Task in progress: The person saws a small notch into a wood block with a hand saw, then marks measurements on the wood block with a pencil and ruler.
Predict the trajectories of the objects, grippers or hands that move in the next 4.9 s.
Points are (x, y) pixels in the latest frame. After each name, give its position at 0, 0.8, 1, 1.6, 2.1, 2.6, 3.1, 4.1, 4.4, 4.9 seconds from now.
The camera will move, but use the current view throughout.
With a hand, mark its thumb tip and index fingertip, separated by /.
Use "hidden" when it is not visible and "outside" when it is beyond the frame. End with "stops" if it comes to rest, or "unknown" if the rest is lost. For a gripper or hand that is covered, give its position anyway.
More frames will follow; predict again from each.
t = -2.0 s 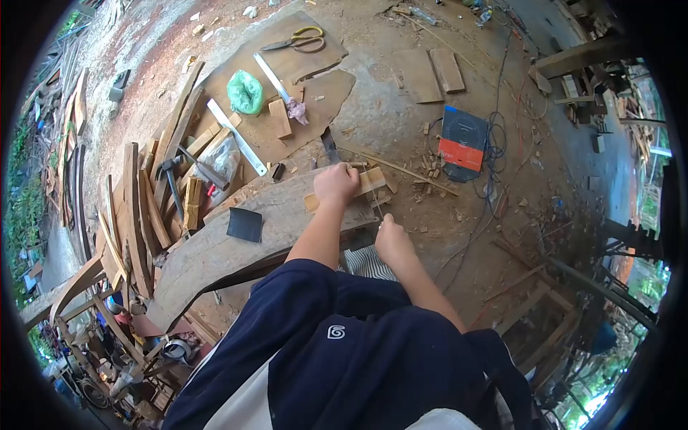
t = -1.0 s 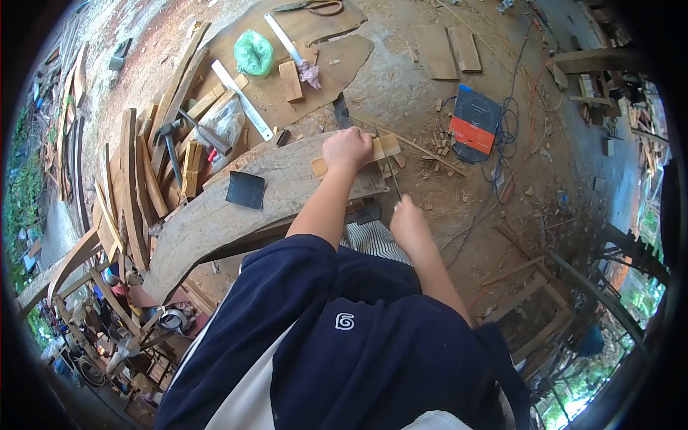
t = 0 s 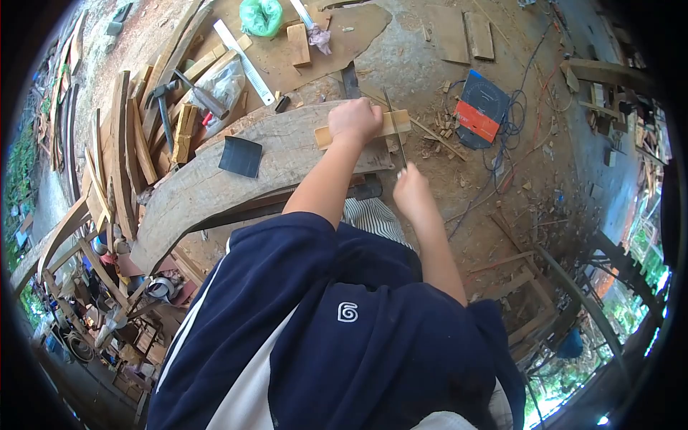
hacksaw blade with white wrapped handle: (400, 142) (389, 107) (406, 160) (395, 125) (394, 128) (400, 153) (397, 135) (394, 126) (395, 126) (398, 144)
right hand: (400, 168)/(402, 169) (394, 135)/(396, 140) (408, 182)/(408, 186) (397, 160)/(400, 160) (395, 162)/(398, 158) (399, 184)/(402, 180) (398, 169)/(398, 171) (393, 157)/(395, 158) (394, 152)/(397, 152) (396, 172)/(398, 173)

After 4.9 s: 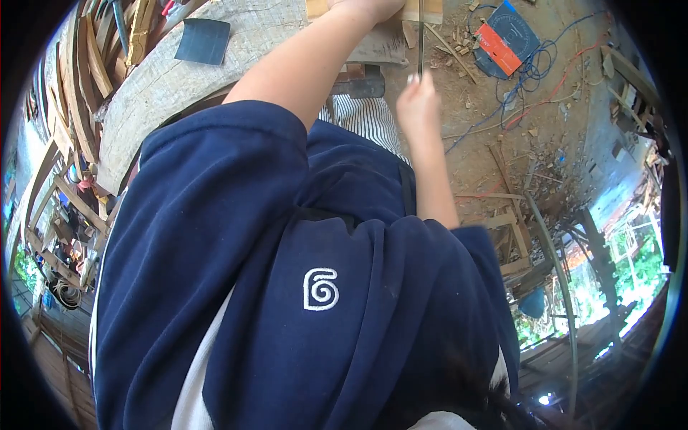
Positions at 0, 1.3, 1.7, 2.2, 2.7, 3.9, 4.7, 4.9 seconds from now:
hacksaw blade with white wrapped handle: (420, 39) (421, 20) (421, 20) (422, 44) (421, 11) (451, 143) (424, 32) (424, 27)
right hand: (412, 73)/(413, 74) (414, 33)/(415, 39) (413, 49)/(412, 56) (415, 79)/(414, 81) (416, 43)/(416, 38) (440, 175)/(441, 176) (418, 68)/(419, 72) (417, 58)/(418, 64)

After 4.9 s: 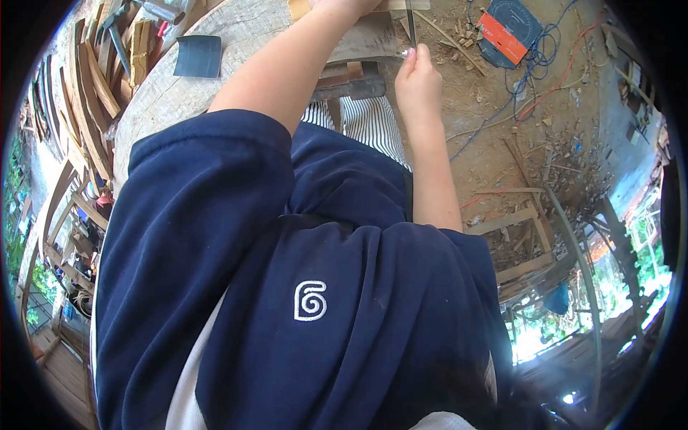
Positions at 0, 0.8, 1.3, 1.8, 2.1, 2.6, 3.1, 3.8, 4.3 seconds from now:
hacksaw blade with white wrapped handle: (411, 17) (412, 35) (412, 32) (408, 10) (412, 33) (407, 7) outside (418, 44) (421, 59)
right hand: (409, 50)/(411, 56) (412, 73)/(414, 73) (413, 72)/(413, 75) (408, 35)/(410, 36) (410, 70)/(411, 67) (405, 37)/(407, 40) (404, 33)/(407, 33) (418, 83)/(419, 82) (421, 99)/(422, 100)

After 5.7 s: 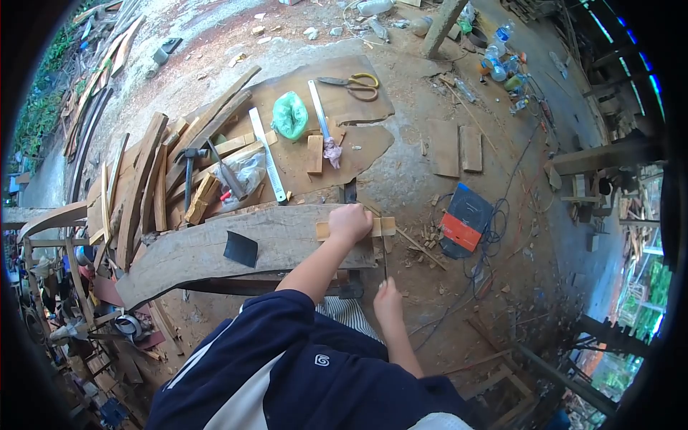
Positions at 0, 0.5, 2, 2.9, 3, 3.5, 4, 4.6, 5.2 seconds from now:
light wood block: (357, 228) (357, 228) (355, 228) (356, 227) (357, 228) (358, 224) (358, 224) (359, 223) (353, 245)
hacksaw blade with white wrapped handle: (385, 259) (383, 245) (384, 240) (381, 214) (381, 224) (384, 235) (381, 215) (385, 252) (379, 241)
left hand: (366, 212)/(359, 218) (366, 212)/(360, 218) (367, 213)/(359, 218) (367, 212)/(359, 218) (367, 212)/(359, 218) (368, 209)/(360, 215) (367, 208)/(359, 214) (369, 208)/(361, 214) (361, 230)/(354, 234)
right hand: (383, 280)/(383, 280) (382, 269)/(382, 271) (383, 262)/(384, 266) (381, 244)/(381, 246) (381, 253)/(382, 256) (386, 261)/(387, 264) (382, 243)/(384, 246) (383, 268)/(384, 270) (376, 267)/(376, 271)

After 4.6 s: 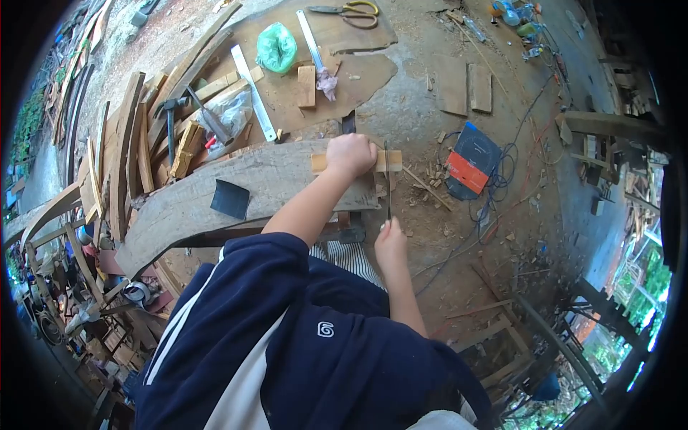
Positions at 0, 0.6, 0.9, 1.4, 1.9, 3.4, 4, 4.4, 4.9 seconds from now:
light wood block: (358, 161) (352, 185) (353, 177) (355, 177) (359, 201) (207, 288) (210, 288) (222, 279) (305, 231)
hacksaw blade with white wrapped handle: (388, 193) (382, 181) (383, 164) (386, 252) (429, 253) (233, 298) (223, 274) (241, 287) (391, 260)
left hand: (370, 144)/(361, 151) (361, 168)/(353, 173) (364, 160)/(354, 165) (367, 157)/(359, 153) (363, 220)/(375, 189) (190, 310)/(170, 290) (194, 322)/(193, 286) (205, 305)/(203, 272) (283, 255)/(292, 223)
right hand: (386, 212)/(387, 214) (378, 211)/(378, 216) (379, 192)/(380, 197) (389, 278)/(389, 284) (419, 283)/(415, 288) (217, 321)/(240, 293) (204, 302)/(228, 284) (215, 302)/(239, 279) (367, 270)/(370, 259)

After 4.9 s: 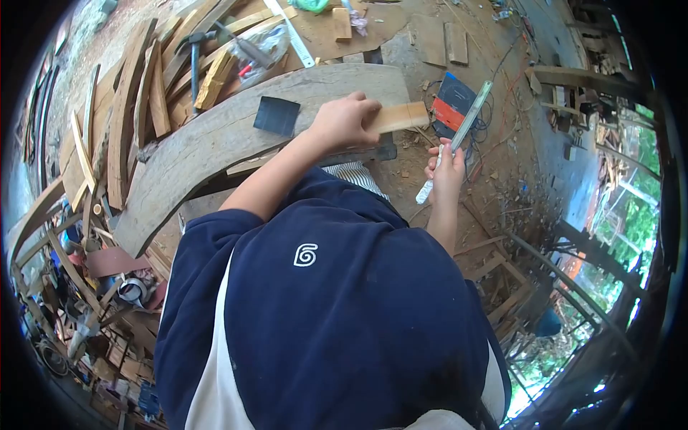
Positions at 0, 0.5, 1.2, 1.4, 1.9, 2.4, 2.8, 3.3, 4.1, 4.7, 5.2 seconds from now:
light wood block: (381, 121) (384, 95) (359, 101) (351, 102) (349, 94) stops
hacksaw blade with white wrapped handle: (461, 133) (436, 126) (391, 105) (417, 111) (414, 109) (411, 122) (430, 160) (451, 118) (494, 89) (442, 115) (473, 110)
steel ruler with pink stripe: (290, 29) (290, 29) (290, 29) (290, 29) (290, 29) (290, 29) (289, 13) (332, 11) (422, 99) (405, 86) (405, 91)
left hand: (373, 137)/(377, 109) (382, 106)/(384, 82) (337, 112)/(340, 90) (330, 114)/(331, 92) (281, 105)/(277, 85) (312, 52)/(296, 51) (308, 49)/(286, 45) (301, 48)/(306, 44) (347, 112)/(355, 112) (382, 85)/(383, 79) (364, 95)/(359, 94)
right hand: (445, 143)/(441, 139) (432, 145)/(431, 146) (400, 137)/(401, 131) (414, 133)/(414, 133) (412, 130)/(418, 127) (407, 145)/(415, 142) (420, 180)/(427, 180) (437, 137)/(442, 140) (465, 99)/(471, 95) (428, 108)/(427, 100) (461, 103)/(460, 106)

